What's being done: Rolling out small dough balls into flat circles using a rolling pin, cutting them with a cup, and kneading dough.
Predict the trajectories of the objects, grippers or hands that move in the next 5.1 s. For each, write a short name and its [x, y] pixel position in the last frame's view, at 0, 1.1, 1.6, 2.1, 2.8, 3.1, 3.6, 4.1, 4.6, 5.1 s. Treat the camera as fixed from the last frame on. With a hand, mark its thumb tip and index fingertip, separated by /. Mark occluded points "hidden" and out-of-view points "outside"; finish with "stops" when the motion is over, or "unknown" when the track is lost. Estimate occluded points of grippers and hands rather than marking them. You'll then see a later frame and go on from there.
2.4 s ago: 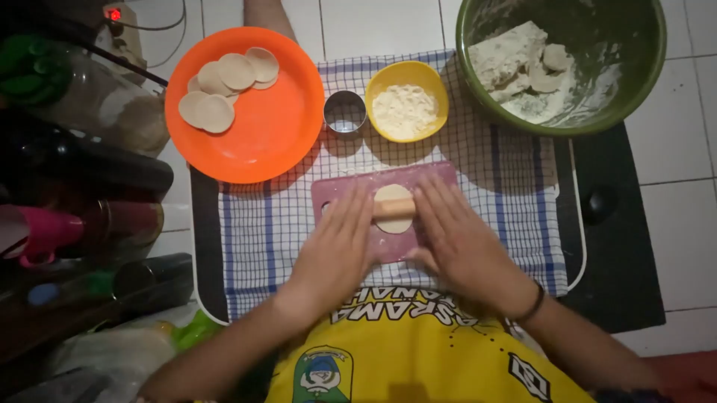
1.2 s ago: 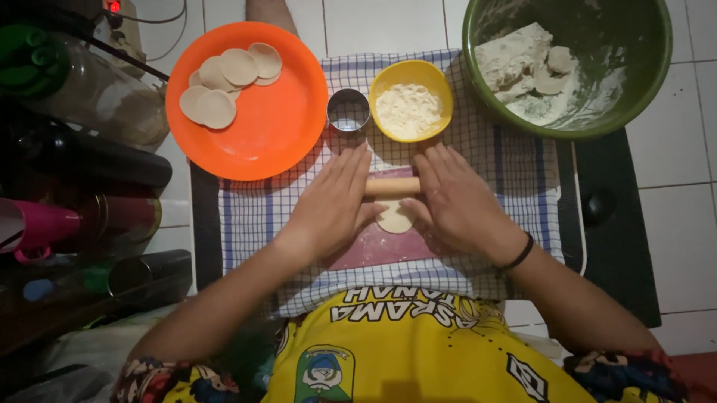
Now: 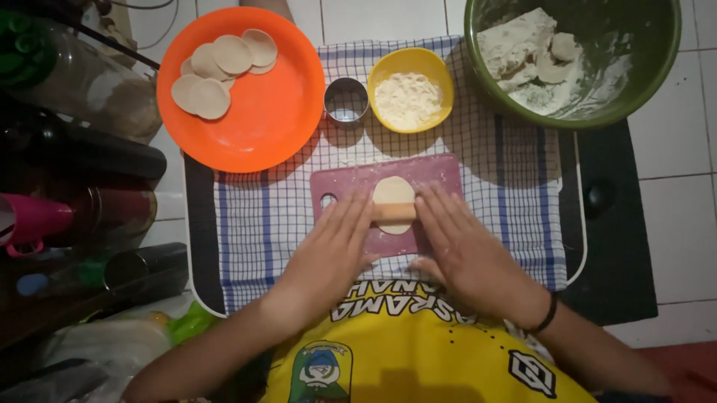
wooden rolling pin: [394, 213] [396, 198] [394, 207] [393, 223] [397, 219] [395, 202] [396, 228] [395, 204] [400, 225] [410, 230]
left hand: [380, 255]/[371, 200] [389, 219]/[376, 168] [389, 252]/[370, 193] [387, 287]/[370, 223] [397, 280]/[377, 211] [403, 244]/[381, 187] [390, 290]/[374, 225] [411, 245]/[384, 172] [388, 195]/[384, 187] [406, 195]/[406, 173]
right hand: [408, 265]/[416, 195] [407, 222]/[416, 171] [401, 248]/[417, 180] [409, 291]/[417, 216] [404, 282]/[417, 203] [396, 236]/[412, 165] [411, 297]/[418, 223] [390, 240]/[412, 168] [408, 242]/[401, 207] [415, 239]/[415, 217]

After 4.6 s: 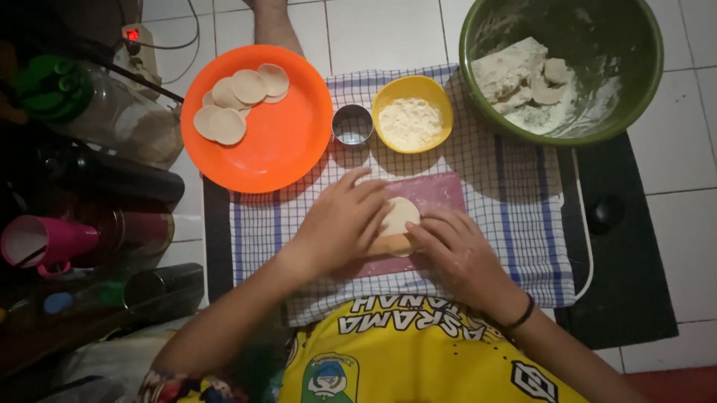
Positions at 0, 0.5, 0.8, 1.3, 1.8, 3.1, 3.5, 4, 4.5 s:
wooden rolling pin: [403, 242] [412, 245] [413, 245] [415, 241] [415, 240] [422, 235] [429, 227] stops
left hand: [390, 212]/[387, 205] [408, 213]/[407, 191] [412, 217]/[403, 203] [408, 209]/[402, 203] [379, 222]/[373, 217] [377, 214]/[369, 209] [378, 217]/[369, 209] [374, 218]/[371, 205] [378, 216]/[371, 202]
right hand: [412, 258]/[404, 224] [417, 253]/[416, 233] [428, 244]/[421, 232] [428, 242]/[423, 228] [421, 247]/[420, 223] [428, 238]/[425, 220] stops

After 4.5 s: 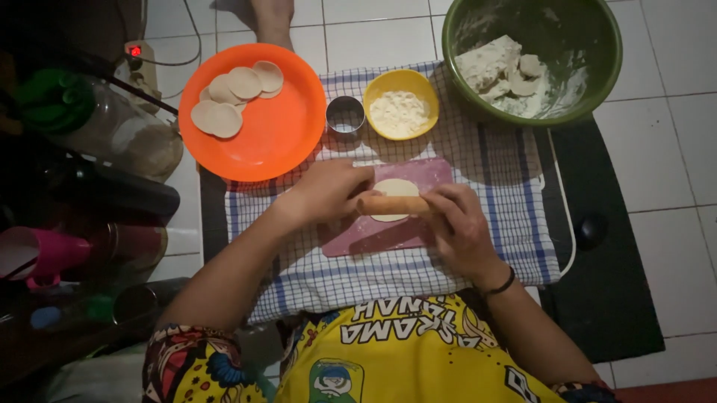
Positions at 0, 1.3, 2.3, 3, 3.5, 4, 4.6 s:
wooden rolling pin: [419, 205] [424, 196] [417, 179] [434, 183] [448, 202] [453, 190] [437, 194]
pink cutting board: [387, 207] [390, 196] [359, 187] [390, 203] [408, 208] [401, 216] [387, 227]
left hand: [370, 198]/[363, 186] [373, 183]/[368, 176] [350, 162]/[350, 164] [372, 175]/[372, 176] [393, 185]/[390, 174] [383, 191]/[381, 186] [380, 206]/[377, 196]
right hand: [423, 210]/[419, 194] [432, 203]/[425, 186] [417, 190]/[420, 164] [437, 196]/[443, 173] [464, 211]/[464, 184] [459, 208]/[459, 176] [443, 211]/[440, 183]

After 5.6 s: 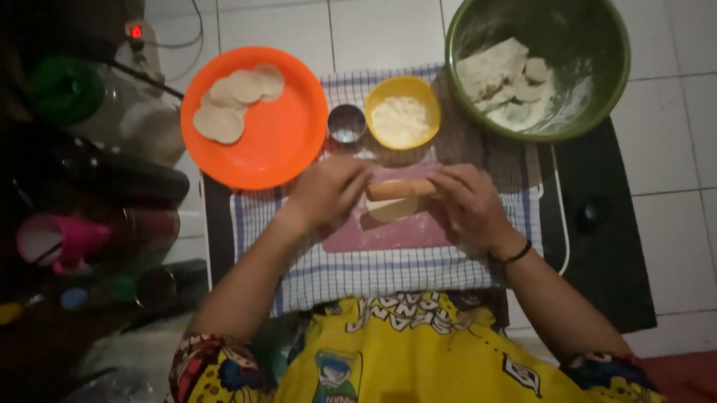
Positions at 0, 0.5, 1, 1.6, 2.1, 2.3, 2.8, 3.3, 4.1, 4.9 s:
wooden rolling pin: [423, 187] [417, 216] [418, 215] [418, 225] [418, 226] [414, 228] [408, 208] [407, 205] [404, 193] [409, 222]
flat dough piece: [392, 204] [405, 206] [401, 209] [405, 217] [409, 217] [408, 220] [406, 214] [406, 219] [403, 211] [405, 206]
small metal cup: [346, 124] [346, 124] [346, 124] [346, 124] [346, 124] [346, 124] [346, 124] [346, 124] [356, 113] [358, 113]
pink cutting board: [387, 209] [403, 212] [401, 216] [399, 220] [401, 217] [402, 221] [399, 218] [403, 221] [399, 215] [399, 210]
left hand: [368, 177]/[370, 173] [415, 252]/[412, 187] [401, 239]/[393, 194] [403, 244]/[402, 202] [402, 246]/[403, 208] [400, 258]/[399, 222] [404, 227]/[386, 182] [384, 197]/[362, 165] [376, 182]/[360, 153] [386, 216]/[372, 178]
right hand: [437, 196]/[427, 173] [421, 229]/[409, 210] [427, 224]/[421, 205] [422, 233]/[417, 215] [422, 236]/[418, 215] [427, 235]/[428, 210] [410, 223]/[423, 175] [428, 182]/[430, 169] [429, 171]/[433, 163] [431, 224]/[438, 182]

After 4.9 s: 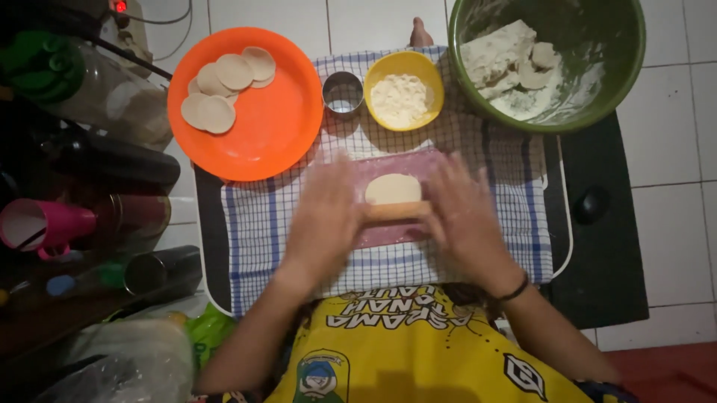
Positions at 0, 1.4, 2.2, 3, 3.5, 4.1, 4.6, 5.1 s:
wooden rolling pin: [398, 210] [403, 234] [403, 234] [395, 229] [401, 203] [399, 200] [397, 179] [398, 180]
left hand: [372, 204]/[358, 163] [279, 162]/[284, 136] [275, 169]/[281, 141] [367, 224]/[370, 202] [372, 224]/[379, 190] [401, 229]/[376, 180] [396, 187]/[370, 143] [402, 201]/[375, 147]
right hand: [422, 212]/[429, 168] [535, 135]/[522, 129] [533, 137]/[525, 115] [420, 236]/[412, 221] [419, 215]/[418, 188] [406, 229]/[426, 174] [403, 185]/[421, 139] [403, 192]/[421, 140]

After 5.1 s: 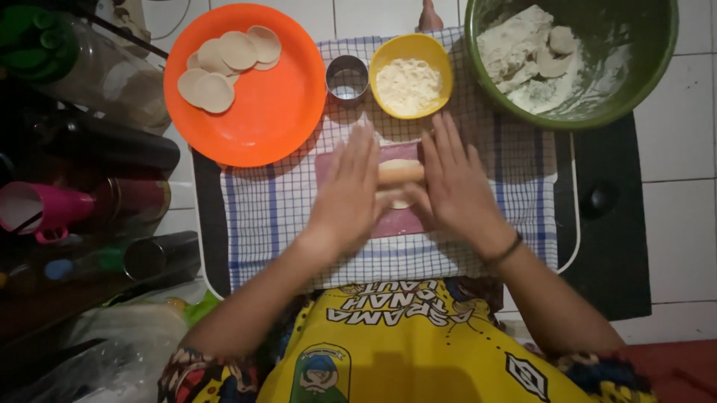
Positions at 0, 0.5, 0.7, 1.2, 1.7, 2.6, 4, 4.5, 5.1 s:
wooden rolling pin: [400, 174] [400, 174] [401, 181] [402, 184] [402, 201] [397, 182] [397, 183] [393, 190] [401, 191]
left hand: [403, 195]/[377, 138] [403, 193]/[379, 141] [400, 214]/[377, 151] [397, 214]/[382, 157] [401, 249]/[381, 195] [400, 202]/[375, 147] [392, 199]/[374, 146] [384, 207]/[367, 160] [374, 206]/[367, 184]
right hand: [405, 186]/[425, 133] [405, 179]/[424, 133] [403, 196]/[421, 144] [400, 208]/[421, 150] [406, 245]/[425, 186] [400, 192]/[422, 137] [399, 198]/[418, 144] [411, 207]/[418, 164] [415, 230]/[416, 197]

